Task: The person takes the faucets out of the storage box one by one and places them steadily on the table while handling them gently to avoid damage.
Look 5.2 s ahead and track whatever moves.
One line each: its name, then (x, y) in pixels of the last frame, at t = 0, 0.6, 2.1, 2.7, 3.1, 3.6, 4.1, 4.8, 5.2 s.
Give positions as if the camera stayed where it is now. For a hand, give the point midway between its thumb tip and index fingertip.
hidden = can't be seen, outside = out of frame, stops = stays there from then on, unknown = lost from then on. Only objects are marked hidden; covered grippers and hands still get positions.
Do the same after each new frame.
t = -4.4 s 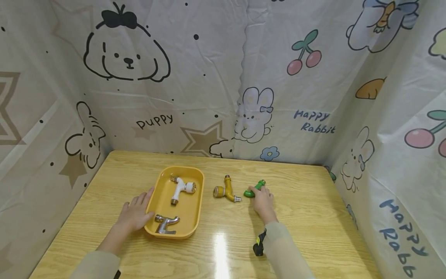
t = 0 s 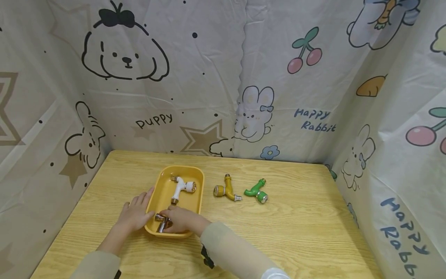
silver metal faucet: (164, 223) (166, 221) (169, 218) (171, 216) (171, 212) (173, 204) (182, 195) (199, 187) (210, 187)
right hand: (159, 220) (163, 219) (167, 218) (168, 216) (169, 212) (172, 203) (179, 195) (196, 188) (204, 188)

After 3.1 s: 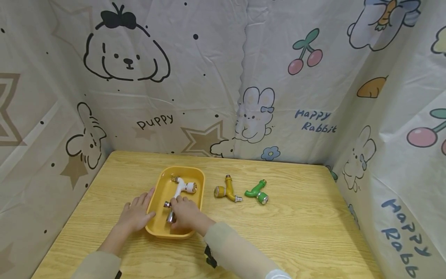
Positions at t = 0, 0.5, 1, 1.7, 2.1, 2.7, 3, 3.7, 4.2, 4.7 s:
silver metal faucet: (171, 212) (173, 205) (182, 196) (200, 188) (211, 188) (220, 194) (222, 199) (223, 206) (223, 209) (222, 210)
right hand: (169, 213) (172, 204) (180, 196) (196, 189) (205, 189) (215, 194) (216, 198) (218, 205) (217, 209) (216, 211)

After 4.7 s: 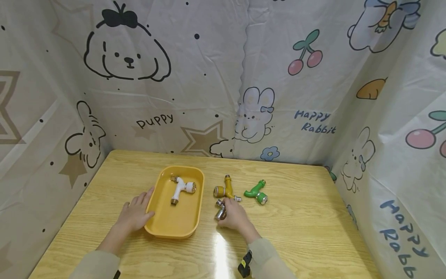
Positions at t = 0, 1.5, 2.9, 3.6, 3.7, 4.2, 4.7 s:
right hand: (215, 211) (215, 208) (201, 182) (183, 182) (181, 184) (175, 192) (174, 194)

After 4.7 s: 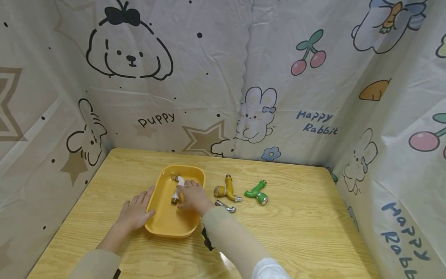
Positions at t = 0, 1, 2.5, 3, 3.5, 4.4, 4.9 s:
white faucet: (180, 188) (180, 188) (182, 196) (182, 198) (181, 197) (178, 191) (182, 188)
right hand: (174, 193) (172, 199) (171, 205) (172, 207) (171, 207) (168, 201) (172, 199)

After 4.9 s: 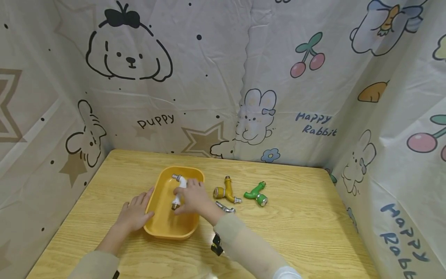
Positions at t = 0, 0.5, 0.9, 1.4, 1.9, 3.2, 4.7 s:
white faucet: (181, 190) (191, 189) (202, 187) (217, 188) (229, 191) (248, 205) (254, 217)
right hand: (171, 200) (181, 199) (192, 198) (205, 197) (216, 200) (234, 212) (240, 224)

